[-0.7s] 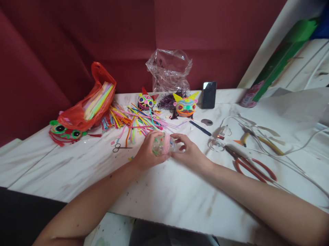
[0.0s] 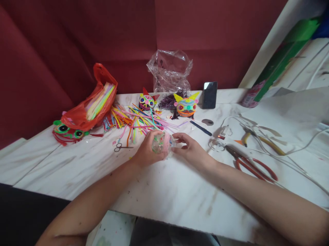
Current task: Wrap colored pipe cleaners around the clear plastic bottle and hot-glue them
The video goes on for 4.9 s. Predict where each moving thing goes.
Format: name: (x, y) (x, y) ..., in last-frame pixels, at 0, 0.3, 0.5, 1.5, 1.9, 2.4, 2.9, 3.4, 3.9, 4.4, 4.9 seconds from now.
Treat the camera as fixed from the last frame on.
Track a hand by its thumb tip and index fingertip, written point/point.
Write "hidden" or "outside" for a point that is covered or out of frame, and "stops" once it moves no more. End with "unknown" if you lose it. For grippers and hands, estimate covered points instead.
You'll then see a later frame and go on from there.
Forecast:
clear plastic bottle wrapped in pink: (164, 144) (158, 143) (158, 143) (169, 157) (168, 154) (172, 158) (170, 156) (170, 157) (171, 159) stops
left hand: (166, 153)/(162, 134) (161, 147)/(157, 132) (161, 148)/(157, 132) (170, 168)/(169, 143) (169, 167)/(173, 149) (170, 170)/(178, 163) (169, 173)/(174, 163) (169, 172)/(174, 165) (170, 172)/(176, 165) stops
right hand: (172, 148)/(172, 138) (174, 149)/(168, 149) (171, 155)/(158, 150) (192, 118)/(195, 125) (164, 122)/(169, 124) (152, 128)/(150, 130) unknown

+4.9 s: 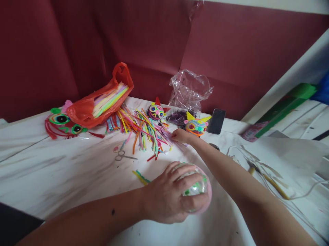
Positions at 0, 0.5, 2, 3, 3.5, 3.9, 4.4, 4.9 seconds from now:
clear plastic bottle wrapped in pink: (193, 189) (193, 188) (191, 188) (190, 188) (188, 185) (189, 183) (178, 170) (172, 163)
short lilac pipe cleaner: hidden hidden hidden hidden hidden hidden (167, 118) (185, 123)
left hand: (189, 201)/(206, 197) (189, 202)/(205, 196) (188, 203)/(202, 195) (186, 202)/(202, 195) (186, 201)/(200, 189) (188, 200)/(196, 185) (183, 186)/(182, 157) (180, 172)/(174, 149)
right hand: (170, 140)/(173, 143) (168, 141)/(171, 142) (173, 128)/(177, 131) (190, 141)/(189, 142) (168, 133)/(171, 134) (172, 132)/(173, 134) (166, 129)/(172, 132) (183, 137)/(185, 140)

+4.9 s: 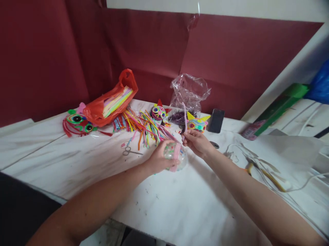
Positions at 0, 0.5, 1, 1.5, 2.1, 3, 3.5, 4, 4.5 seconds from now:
clear plastic bottle wrapped in pink: (175, 156) (182, 172) (182, 171) (180, 168) (180, 167) (178, 166) (178, 167) (176, 164) (174, 161)
short lilac pipe cleaner: (186, 121) (178, 137) (185, 131) (190, 133) (186, 133) (185, 132) (189, 123) (190, 130) (181, 123)
left hand: (182, 163)/(176, 145) (183, 176)/(186, 156) (181, 174)/(186, 154) (179, 169)/(185, 153) (182, 168)/(183, 151) (184, 169)/(182, 150) (184, 173)/(182, 152) (182, 169)/(181, 150) (182, 165)/(179, 148)
right hand: (184, 133)/(186, 137) (181, 145)/(183, 144) (182, 147)/(183, 147) (187, 134)/(189, 135) (188, 125)/(189, 129) (188, 119)/(191, 125) (192, 117)/(197, 126) (195, 117)/(199, 124) (189, 121)/(190, 123)

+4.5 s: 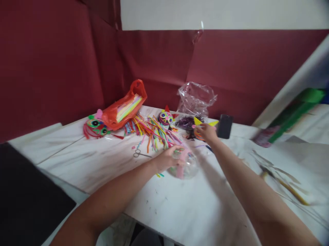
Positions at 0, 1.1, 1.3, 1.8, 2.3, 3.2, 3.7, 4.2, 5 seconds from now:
clear plastic bottle wrapped in pink: (182, 163) (153, 173) (151, 171) (152, 168) (150, 158) (151, 172) (153, 173) (160, 169) (186, 160)
long pink pipe cleaner: hidden hidden hidden hidden hidden (135, 130) (137, 140) (187, 153) (236, 138)
left hand: (190, 167)/(187, 151) (139, 189)/(166, 181) (133, 191)/(163, 177) (137, 180)/(168, 161) (140, 161)/(160, 145) (142, 180)/(165, 162) (147, 181)/(166, 163) (161, 176)/(169, 156) (189, 170)/(185, 149)
right hand: (196, 126)/(198, 128) (132, 135)/(129, 137) (131, 134)/(132, 136) (134, 134)/(130, 135) (127, 132)/(129, 129) (133, 133)/(136, 135) (147, 149)/(151, 148) (202, 168)/(208, 172) (199, 160)/(200, 165)

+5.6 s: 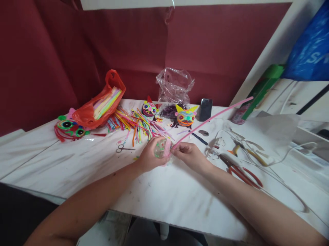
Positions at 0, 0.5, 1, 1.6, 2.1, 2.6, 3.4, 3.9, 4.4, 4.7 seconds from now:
clear plastic bottle wrapped in pink: (165, 150) (170, 157) (171, 164) (86, 137) (77, 132) (71, 136) (69, 136) (63, 136) (61, 133) (68, 131)
long pink pipe cleaner: (211, 118) (206, 115) (150, 107) hidden hidden hidden hidden hidden hidden hidden
red plastic bag: (99, 106) (99, 106) (99, 106) (98, 104) (101, 100) (102, 104) (102, 106) (102, 107) (106, 105) (109, 105)
bundle of pastel pipe cleaners: (107, 103) (107, 103) (107, 103) (107, 103) (106, 102) (115, 98) (110, 107) (111, 106) (112, 115) (115, 115)
left hand: (168, 158)/(166, 139) (172, 170)/(171, 144) (170, 185)/(172, 145) (82, 131)/(80, 124) (62, 138)/(72, 119) (50, 141)/(62, 122) (45, 141)/(57, 123) (39, 141)/(47, 121) (39, 139)/(48, 122) (54, 134)/(60, 118)
right hand: (170, 150)/(177, 155) (180, 142)/(183, 146) (151, 135)/(156, 140) (110, 119)/(107, 119) (95, 119)/(90, 116) (111, 101)/(109, 100) (92, 125)/(95, 124) (78, 122)/(79, 119) (94, 111)/(93, 110) (102, 114)/(98, 114)

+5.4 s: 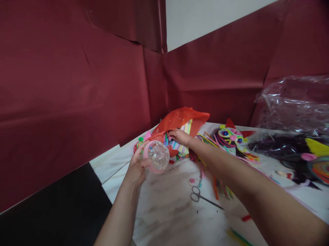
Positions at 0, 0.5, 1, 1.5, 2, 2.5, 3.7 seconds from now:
clear plastic bottle wrapped in pink: (155, 156) (158, 167) (160, 179) (160, 182) (166, 177) stops
bundle of pastel pipe cleaners: (181, 138) (181, 138) (180, 136) (176, 131) (184, 138) (186, 136) (179, 136)
left hand: (152, 160)/(149, 142) (147, 173)/(154, 148) (142, 186)/(160, 156) (142, 187)/(161, 158) (163, 184)/(168, 162) (163, 180)/(167, 160) (157, 184)/(167, 159)
right hand: (170, 137)/(167, 139) (182, 135)/(173, 135) (186, 134)/(179, 134) (184, 129)/(179, 126) (195, 139)/(187, 136) (191, 146)/(184, 147) (176, 135)/(172, 133)

